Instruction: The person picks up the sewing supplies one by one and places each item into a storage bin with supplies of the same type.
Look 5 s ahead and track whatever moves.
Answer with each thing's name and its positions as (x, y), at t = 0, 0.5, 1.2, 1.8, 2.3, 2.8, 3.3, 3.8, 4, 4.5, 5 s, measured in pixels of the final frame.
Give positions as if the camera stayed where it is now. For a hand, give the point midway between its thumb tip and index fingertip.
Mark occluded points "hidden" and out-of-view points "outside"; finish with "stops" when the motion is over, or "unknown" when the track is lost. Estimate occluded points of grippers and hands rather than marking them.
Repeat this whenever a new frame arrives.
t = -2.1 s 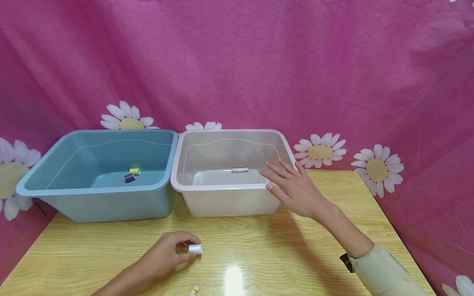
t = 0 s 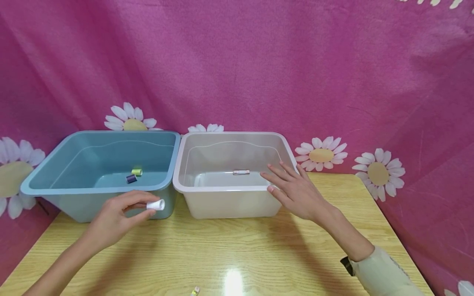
white thread spool: (156, 205) (149, 197) (138, 182) (133, 176) (128, 171) (131, 169) (124, 162) (127, 165) (128, 166) stops
left hand: (164, 205) (159, 196) (149, 185) (142, 175) (138, 171) (137, 169) (134, 164) (136, 166) (135, 167) stops

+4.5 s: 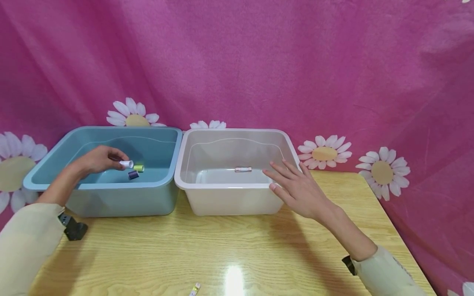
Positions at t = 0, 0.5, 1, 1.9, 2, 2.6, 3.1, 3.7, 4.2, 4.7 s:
white thread spool: (127, 164) (126, 165) (126, 167) (156, 176) stops
left hand: (136, 165) (136, 166) (136, 167) (135, 165) (135, 164) (144, 160) (148, 163) (148, 171) (150, 188) (162, 209)

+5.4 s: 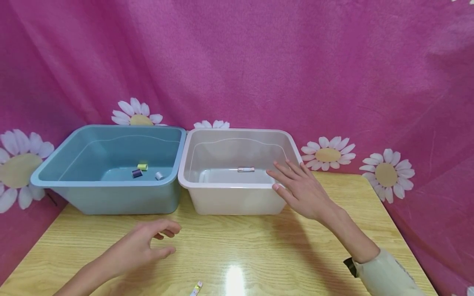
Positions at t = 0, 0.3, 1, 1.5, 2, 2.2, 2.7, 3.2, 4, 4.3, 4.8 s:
small needle tube with gold band: (196, 289) (196, 289) (196, 289) (196, 289) (197, 290) (196, 290) (192, 290) (190, 290) (188, 276) (187, 262) (191, 236)
left hand: (185, 236) (190, 246) (198, 274) (199, 281) (202, 284) (203, 286) (202, 287) (201, 288) (194, 274) (195, 259) (197, 234)

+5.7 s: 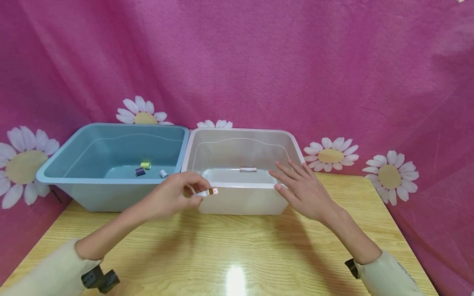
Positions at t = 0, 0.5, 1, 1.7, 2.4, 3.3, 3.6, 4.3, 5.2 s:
small needle tube with gold band: (206, 193) (218, 176) (228, 165) (237, 160) (242, 159) (244, 162) (243, 164) (243, 168) hidden
left hand: (211, 194) (221, 178) (230, 167) (237, 162) (242, 161) (243, 162) (242, 164) stops

